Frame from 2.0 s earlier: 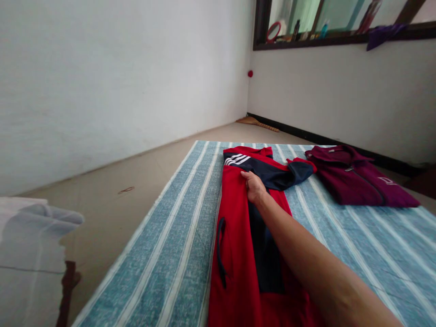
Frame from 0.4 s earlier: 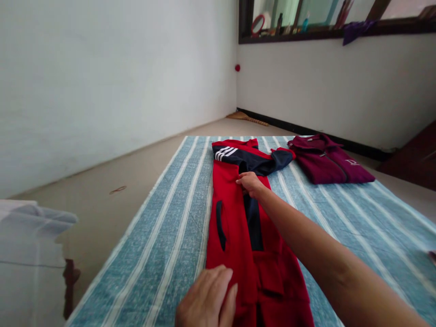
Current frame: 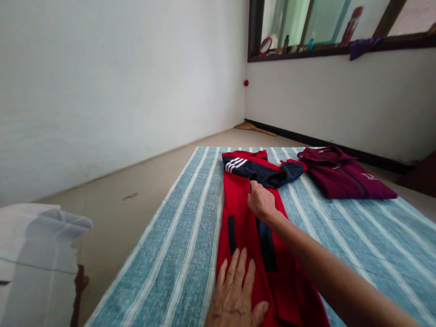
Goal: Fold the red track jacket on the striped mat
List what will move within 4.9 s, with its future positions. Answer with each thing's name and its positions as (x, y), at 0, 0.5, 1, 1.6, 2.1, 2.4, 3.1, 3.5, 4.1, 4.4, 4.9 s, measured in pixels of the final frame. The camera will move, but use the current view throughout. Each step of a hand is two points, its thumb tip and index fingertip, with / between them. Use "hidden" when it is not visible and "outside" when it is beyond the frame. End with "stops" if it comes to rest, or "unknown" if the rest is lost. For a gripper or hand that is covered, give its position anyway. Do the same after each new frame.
red and navy track jacket: (260, 227) (259, 216) (259, 213) (261, 216) (260, 212) (260, 212) (259, 214) (257, 208) (264, 229) (266, 233) (260, 213)
left hand: (257, 298)/(254, 263) (237, 254)/(237, 237) (237, 238)/(231, 218) (249, 239)/(238, 221) (254, 246)/(244, 226) (253, 246)/(244, 226) (253, 251)/(247, 232) (251, 249)/(249, 227) (258, 292)/(248, 253) (272, 314)/(257, 268) (257, 297)/(254, 259)
right hand: (248, 198)/(246, 191) (230, 225)/(232, 207) (243, 229)/(239, 227) (263, 269)/(258, 275) (282, 237)/(276, 237) (279, 241)/(271, 243) (267, 249)/(261, 242) (237, 232)/(227, 226) (237, 226)/(237, 211) (239, 234)/(239, 218) (245, 229)/(243, 223)

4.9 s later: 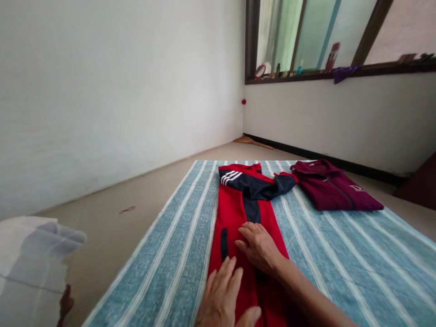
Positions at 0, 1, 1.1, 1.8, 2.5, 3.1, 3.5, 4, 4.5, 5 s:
red and navy track jacket: (252, 225) (249, 213) (250, 214) (251, 215) (250, 211) (249, 207) (247, 203) (247, 200) (247, 204) (247, 204)
left hand: (246, 312)/(244, 272) (233, 210)/(231, 201) (233, 211)/(231, 202) (232, 214)/(235, 204) (234, 211)/(231, 201) (231, 208)/(228, 199) (230, 208)/(228, 198) (227, 189)/(225, 186) (243, 181)/(234, 174) (245, 179)/(236, 172)
right hand: (237, 241)/(236, 235) (218, 168)/(221, 167) (218, 168)/(220, 168) (221, 164)/(224, 164) (227, 167)/(230, 165) (277, 177)/(279, 176) (290, 161)/(290, 157) (297, 169)/(300, 163) (319, 177)/(314, 169) (305, 185)/(308, 179)

